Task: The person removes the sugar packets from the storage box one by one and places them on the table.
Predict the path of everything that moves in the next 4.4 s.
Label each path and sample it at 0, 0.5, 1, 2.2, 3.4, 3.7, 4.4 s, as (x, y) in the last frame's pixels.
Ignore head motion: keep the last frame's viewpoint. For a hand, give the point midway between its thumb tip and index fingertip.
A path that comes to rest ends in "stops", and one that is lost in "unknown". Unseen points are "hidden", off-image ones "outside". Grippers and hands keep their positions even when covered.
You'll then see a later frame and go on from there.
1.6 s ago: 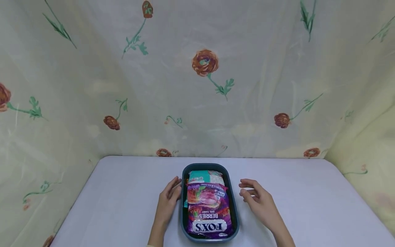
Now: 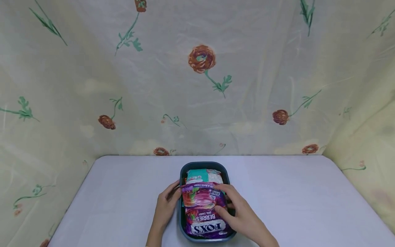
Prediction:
purple Fox's Berries candy packet: (204, 210) (205, 210) (203, 210) (214, 200) (238, 187) (241, 186) (253, 183)
right hand: (220, 190) (219, 200) (218, 199) (233, 182) (256, 172) (261, 170) (270, 172)

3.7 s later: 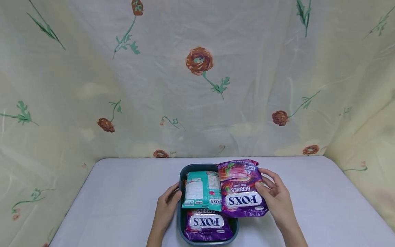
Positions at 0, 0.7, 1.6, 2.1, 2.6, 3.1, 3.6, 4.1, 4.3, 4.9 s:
purple Fox's Berries candy packet: (241, 188) (253, 185) (256, 188) (251, 192) stops
right hand: (261, 171) (270, 173) (271, 175) (265, 177) (265, 179) (265, 180) (264, 181) stops

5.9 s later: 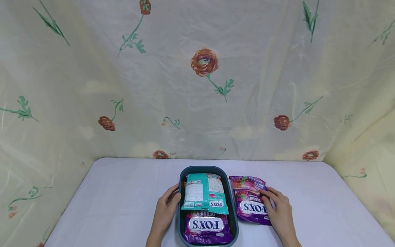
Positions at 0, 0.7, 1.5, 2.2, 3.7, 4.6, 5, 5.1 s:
purple Fox's Berries candy packet: (251, 198) (259, 199) stops
right hand: (265, 188) (277, 185) (260, 179) (246, 180) (227, 180) (220, 178) (223, 176) (222, 175)

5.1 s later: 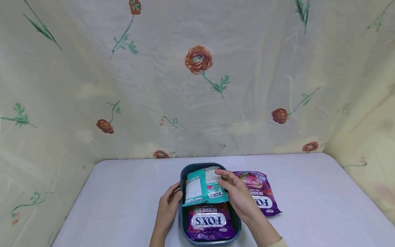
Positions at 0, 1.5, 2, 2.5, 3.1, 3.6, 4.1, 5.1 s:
teal and white Fox's candy packet: (205, 185) (204, 187) (210, 190) (214, 191) (222, 188) (225, 188) (232, 185) (241, 183)
right hand: (223, 171) (220, 172) (226, 175) (229, 176) (237, 172) (240, 171) (248, 168) (256, 166)

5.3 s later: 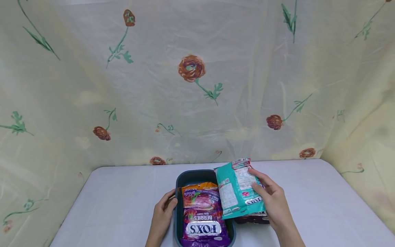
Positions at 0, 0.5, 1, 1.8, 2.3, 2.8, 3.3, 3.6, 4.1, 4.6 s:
teal and white Fox's candy packet: (239, 189) (245, 188) (248, 187) (257, 186) (264, 186) (273, 187) (278, 187) (281, 188) (289, 191) (290, 196)
right hand: (254, 171) (260, 170) (263, 170) (272, 170) (279, 171) (286, 171) (292, 172) (294, 172) (301, 176) (302, 180)

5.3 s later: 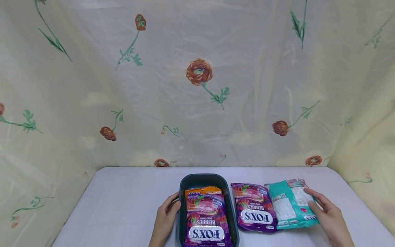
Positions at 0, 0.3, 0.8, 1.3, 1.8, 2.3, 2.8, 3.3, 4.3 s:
teal and white Fox's candy packet: (293, 204) (290, 205) (283, 205) stops
right hand: (306, 187) (305, 191) (297, 193) (298, 195) (271, 182) (247, 182) (220, 191) (214, 198) (212, 205)

